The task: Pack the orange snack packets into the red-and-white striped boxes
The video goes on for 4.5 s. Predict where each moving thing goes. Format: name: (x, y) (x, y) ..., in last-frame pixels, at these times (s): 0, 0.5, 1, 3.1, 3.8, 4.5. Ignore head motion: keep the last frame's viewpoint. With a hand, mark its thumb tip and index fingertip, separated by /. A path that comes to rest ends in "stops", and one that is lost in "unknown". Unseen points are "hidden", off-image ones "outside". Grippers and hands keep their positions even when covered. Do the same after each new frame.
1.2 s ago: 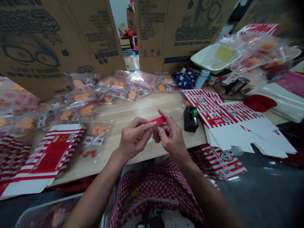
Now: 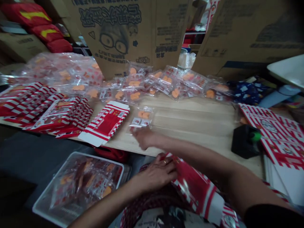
red-and-white striped box: (195, 187) (154, 131) (157, 130) (186, 180) (185, 178) (181, 179)
clear packet of orange snacks: (142, 120) (192, 130) (199, 148) (216, 135) (194, 147) hidden
left hand: (173, 178)/(178, 176) (146, 127)/(142, 124) (155, 143)/(152, 121) (172, 140)/(176, 150) (176, 141)/(180, 143) (172, 149)/(171, 146)
right hand: (144, 147)/(132, 133) (199, 156)/(188, 140) (203, 167)/(194, 156) (211, 120)/(203, 116) (189, 150)/(181, 145) (190, 158)/(182, 155)

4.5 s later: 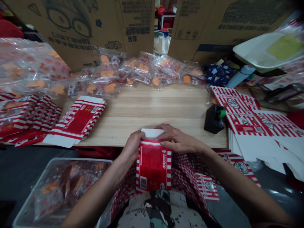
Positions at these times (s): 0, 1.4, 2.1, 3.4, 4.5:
red-and-white striped box: (154, 163) (152, 162) (152, 163) (171, 108) (169, 111)
left hand: (146, 138)/(146, 135) (141, 137)/(141, 130) (147, 137)/(148, 134) (169, 104)/(173, 100) (165, 108)/(168, 107)
right hand: (161, 143)/(154, 142) (165, 137)/(163, 130) (162, 138)/(163, 136) (212, 115)/(213, 108) (215, 122)/(215, 125)

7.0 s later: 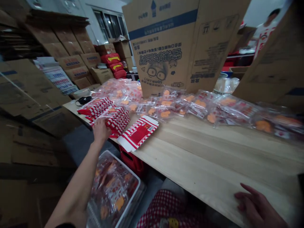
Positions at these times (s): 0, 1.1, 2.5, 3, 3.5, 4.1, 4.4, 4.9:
red-and-white striped box: hidden (211, 152) (208, 179) (236, 185) (242, 182) (229, 177) (226, 176) (216, 186)
left hand: (114, 128)/(114, 121) (190, 150)/(191, 151) (209, 192)/(202, 156) (225, 170)/(219, 162) (226, 172)/(224, 181) (217, 160)/(216, 168) (213, 164)/(212, 168) (208, 153)/(202, 142)

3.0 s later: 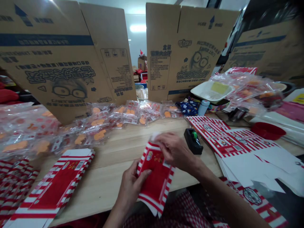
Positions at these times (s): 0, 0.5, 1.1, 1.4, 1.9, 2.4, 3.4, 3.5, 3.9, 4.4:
red-and-white striped box: (155, 175) (161, 167) (156, 168) (156, 168) (153, 183) (154, 209) (155, 222) (156, 222) (156, 220) (156, 219)
left hand: (148, 168)/(147, 161) (150, 168)/(154, 175) (145, 161)/(148, 168) (146, 165)/(148, 169) (139, 159)/(135, 150) (139, 170)/(136, 168) (135, 181)/(145, 179) (139, 179)/(146, 178) (143, 183)/(146, 172) (144, 178)/(147, 178)
right hand: (160, 144)/(159, 147) (170, 138)/(166, 149) (169, 139)/(165, 150) (169, 141)/(165, 148) (161, 155)/(160, 146) (160, 167)/(159, 160) (163, 182)/(154, 182) (162, 179)/(156, 182) (162, 182)/(158, 183) (164, 179)/(163, 179)

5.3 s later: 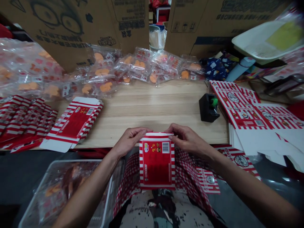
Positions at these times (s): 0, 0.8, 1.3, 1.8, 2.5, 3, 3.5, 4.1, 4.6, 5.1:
red-and-white striped box: (157, 161) (158, 161) (161, 161) (159, 157) (153, 156) (163, 118) (164, 119) (169, 119) (173, 119) (156, 109)
left hand: (147, 134)/(152, 134) (151, 131)/(153, 132) (151, 142)/(154, 133) (171, 134)/(171, 130) (163, 132)/(164, 130) (176, 108)/(182, 103) (173, 113)/(178, 109) (176, 119)/(177, 118) (178, 118)/(191, 113) (153, 94)/(150, 95)
right hand: (170, 139)/(168, 139) (171, 135)/(172, 136) (175, 134)/(177, 137) (175, 132)/(178, 130) (184, 132)/(177, 130) (215, 109)/(217, 111) (214, 118)/(216, 121) (188, 113)/(185, 94) (185, 117)/(185, 99) (181, 121)/(189, 107)

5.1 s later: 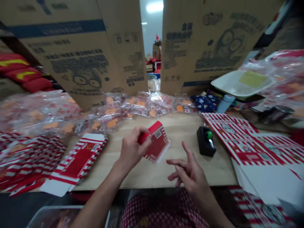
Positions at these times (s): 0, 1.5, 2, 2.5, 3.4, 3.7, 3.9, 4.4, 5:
red-and-white striped box: (156, 142) (147, 161) (146, 159) (145, 159) (141, 159) (145, 163) (147, 165) (146, 166) (145, 191)
clear packet of orange snacks: hidden hidden (187, 139) (182, 155) (173, 153) (182, 165) (184, 166) (180, 166) (172, 155)

